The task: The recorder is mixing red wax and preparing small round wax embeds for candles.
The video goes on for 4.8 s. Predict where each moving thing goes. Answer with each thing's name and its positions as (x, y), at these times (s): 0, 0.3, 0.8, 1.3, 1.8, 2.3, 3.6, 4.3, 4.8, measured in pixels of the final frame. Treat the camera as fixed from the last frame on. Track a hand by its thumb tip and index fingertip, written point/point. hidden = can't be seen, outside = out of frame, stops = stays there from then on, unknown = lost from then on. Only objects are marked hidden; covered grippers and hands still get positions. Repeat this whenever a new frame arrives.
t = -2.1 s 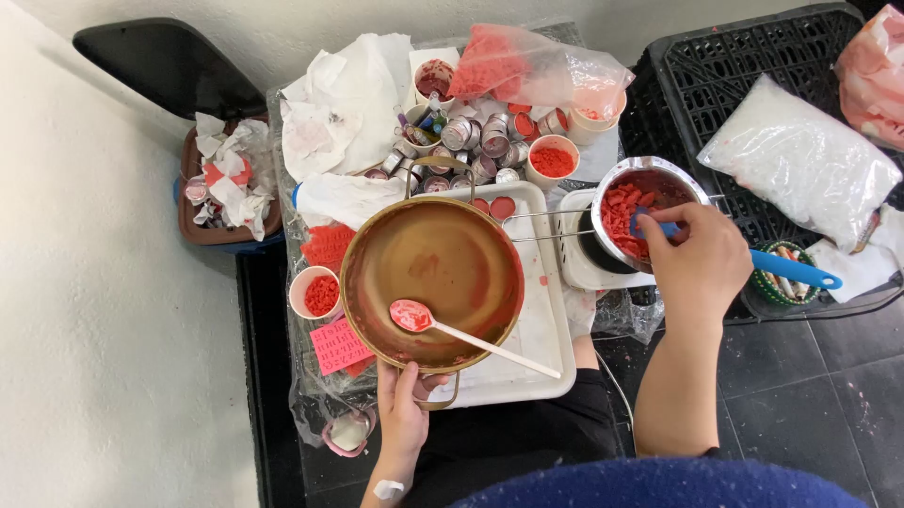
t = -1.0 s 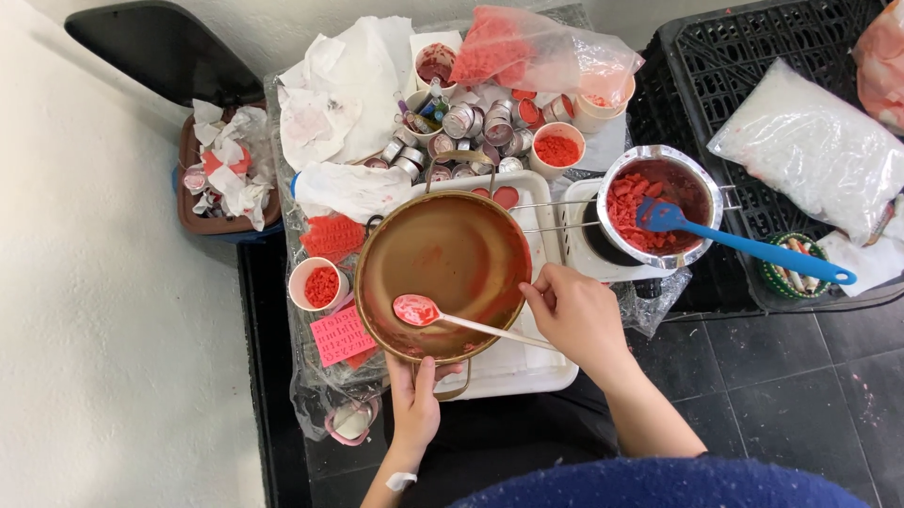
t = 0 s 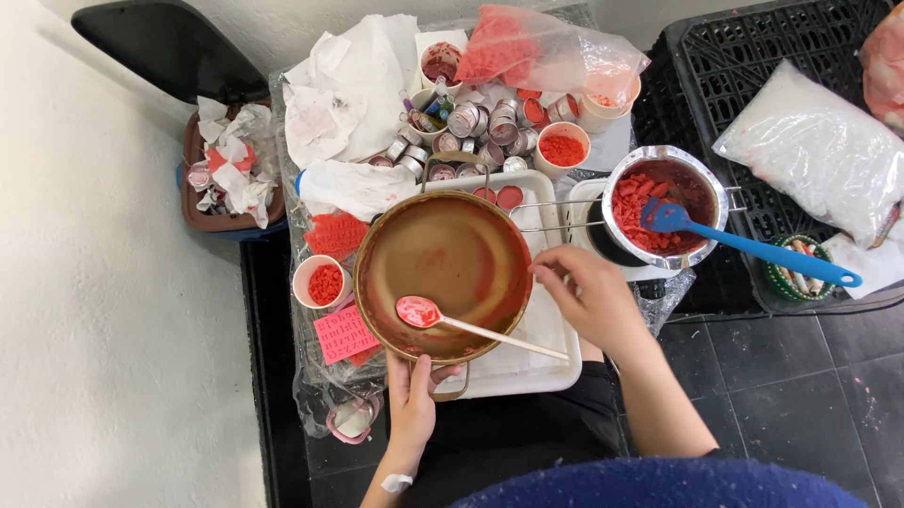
gold two-handled pot: (442, 277) (450, 279) (451, 280) (451, 283) (454, 283) (460, 289) (449, 282) (438, 282) (446, 283)
white plastic spoon with red wax: (473, 329) (475, 335) (475, 339) (472, 341) (471, 341) (475, 347) (455, 348) stops
left hand: (422, 357)/(409, 324) (420, 355)/(409, 320) (415, 353)/(407, 317) (414, 354)/(405, 316) (415, 355)/(400, 313) (418, 360)/(402, 318) (390, 337)/(391, 301) (381, 341)/(382, 306) (380, 337)/(391, 303)
right hand: (537, 277)/(535, 267) (538, 308)/(529, 296) (536, 315)/(530, 296) (529, 310)/(530, 304) (516, 319)/(521, 309) (562, 238)/(539, 226) (531, 329)/(527, 322) (575, 251)/(555, 239) (551, 317)/(539, 296)

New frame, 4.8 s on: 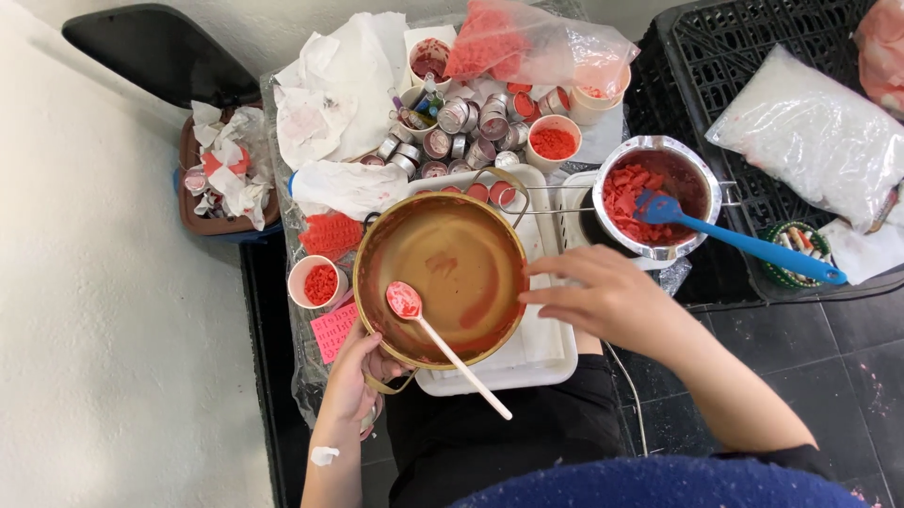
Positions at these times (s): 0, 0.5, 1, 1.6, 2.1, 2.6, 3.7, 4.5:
right hand: (543, 313)/(530, 292) (526, 318)/(522, 312) (541, 288)/(534, 275) (551, 311)/(532, 306) (534, 310)/(531, 304) (539, 303)/(526, 291) (533, 330)/(531, 319) (644, 213)/(654, 207)

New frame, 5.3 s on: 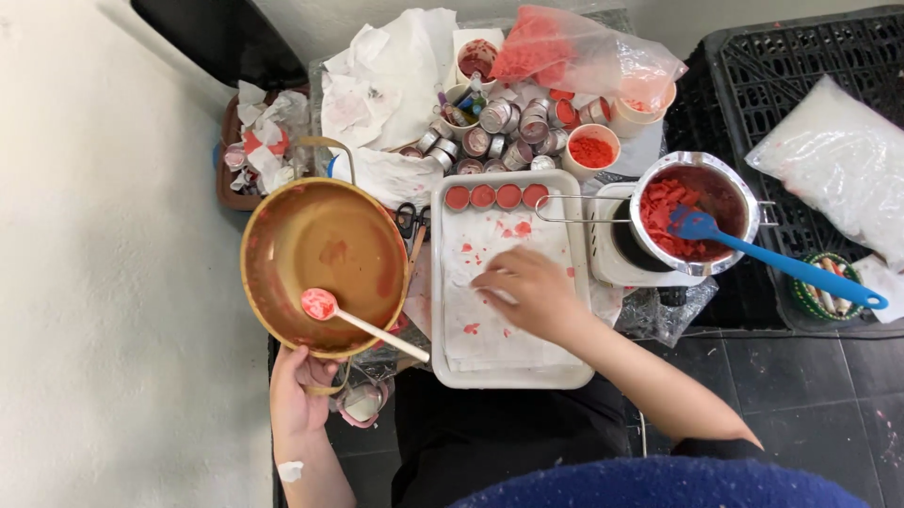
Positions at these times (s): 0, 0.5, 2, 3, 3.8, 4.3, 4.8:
gold two-handled pot: (323, 267) (312, 257) (457, 278) (454, 269) (466, 267) stops
white plastic spoon with red wax: (359, 323) (354, 309) (455, 333) (454, 315) (466, 312) stops
small metal scraper: (417, 246) hidden (546, 259) (544, 282) (553, 280) (552, 294) (549, 296)
left hand: (301, 346)/(310, 322) (291, 340)/(299, 315) (405, 316)/(399, 277) (396, 253)/(397, 242) (406, 251)/(409, 242) stops
right hand: (482, 294)/(479, 287) (394, 291)/(392, 276) (551, 263)/(543, 255) (550, 291)/(540, 281) (554, 291)/(549, 280) (550, 304)/(545, 295) (551, 305)/(545, 297)

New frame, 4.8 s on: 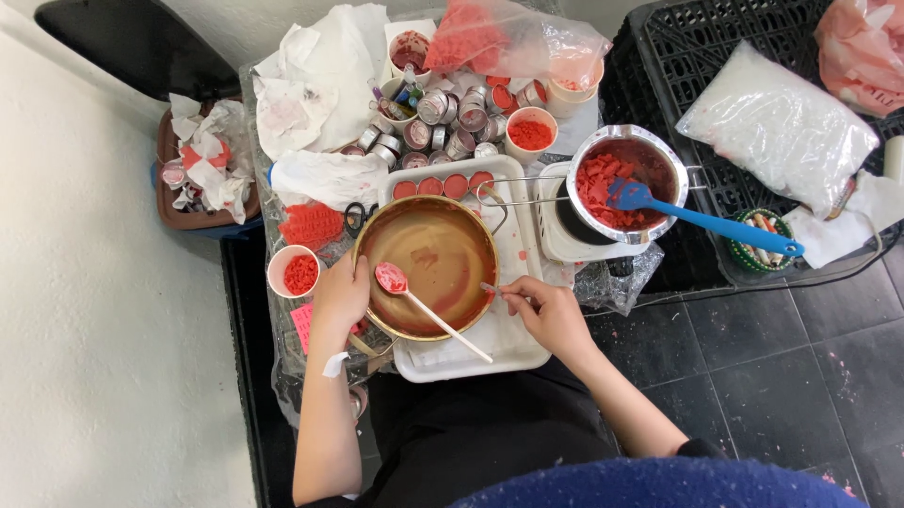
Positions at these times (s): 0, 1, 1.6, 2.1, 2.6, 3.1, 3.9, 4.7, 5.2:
white plastic spoon with red wax: (429, 313) (438, 312) (449, 334) (449, 334) (449, 334) (436, 318) stops
small metal scraper: (497, 291) (503, 287) (570, 249) (665, 202) (648, 213) (514, 284) (502, 265) (496, 287) (480, 304)
left hand: (362, 257)/(365, 247) (377, 264)/(358, 248) (535, 257)/(555, 241) (621, 206)/(630, 185) (609, 203)/(591, 193) (392, 278)/(348, 238) (368, 254)/(375, 214) (373, 249)/(378, 211) (374, 247)/(380, 208)
right hand: (512, 297)/(506, 290) (512, 294)/(508, 294) (573, 262)/(568, 256) (666, 207)/(690, 219) (650, 218)/(660, 217) (525, 292)/(521, 275) (524, 280)/(502, 263) (521, 295)/(501, 286) (510, 306)/(487, 300)

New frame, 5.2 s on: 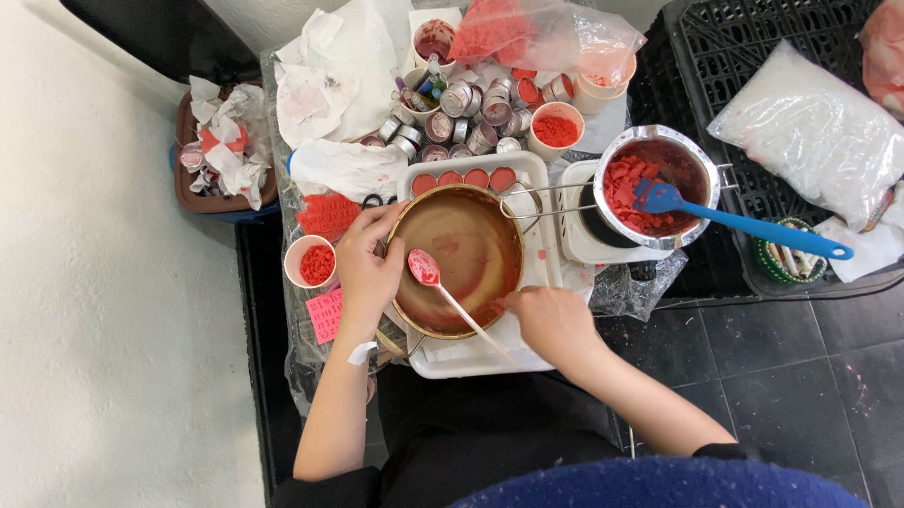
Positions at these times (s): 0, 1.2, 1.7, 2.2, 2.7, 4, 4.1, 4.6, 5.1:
white plastic spoon with red wax: (458, 308) (483, 316) (483, 316) (483, 316) (483, 316) (483, 316) (483, 316) (473, 310) (480, 313)
small metal scraper: (499, 302) (666, 215) (708, 209) (665, 232) (526, 267) (525, 270) (525, 272) (516, 266) (517, 269)
left hand: (395, 240)/(404, 201) (637, 218)/(654, 209) (657, 201)/(665, 190) (511, 181)/(507, 168) (482, 269)/(478, 261) (582, 178)/(588, 169) (533, 175)/(536, 156) (409, 231)/(400, 206) (442, 201)/(438, 199)
right hand: (529, 306)/(506, 299) (668, 233)/(670, 215) (726, 222)/(730, 215) (670, 238)/(670, 225) (538, 282)/(536, 265) (538, 285)/(537, 269) (539, 286)/(538, 270) (528, 281)/(527, 268) (521, 283)/(523, 267)

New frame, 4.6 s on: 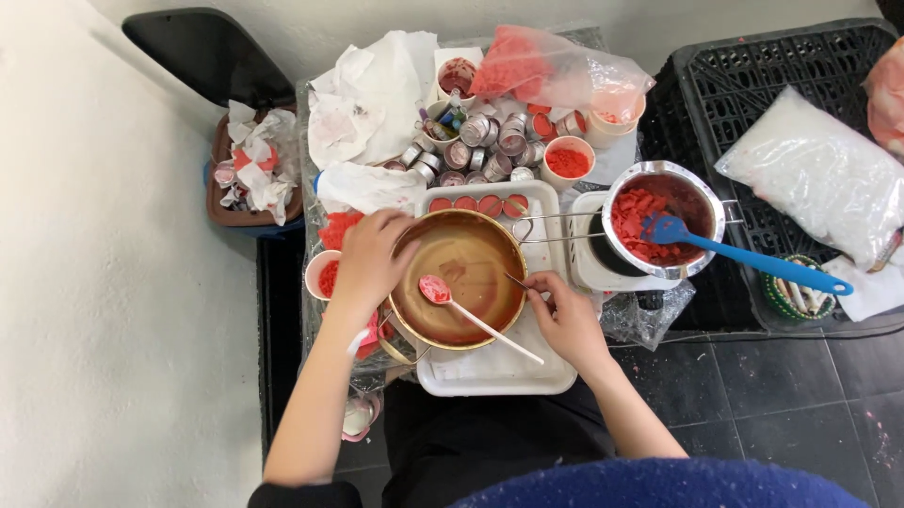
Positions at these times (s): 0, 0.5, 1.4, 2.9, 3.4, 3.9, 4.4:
small metal scraper: (518, 281) (519, 283) (538, 293) (515, 271) (513, 285) (514, 290) (513, 298)
left hand: (417, 242)/(409, 219) (449, 216)/(446, 214) (660, 223)/(670, 218) (398, 293)/(396, 246) (398, 287)/(395, 244) (402, 283)/(400, 244) (406, 278)/(406, 239)
right hand: (530, 295)/(529, 283) (523, 296)/(526, 281) (527, 298)/(535, 290) (541, 287)/(524, 271) (533, 302)/(521, 293) stops

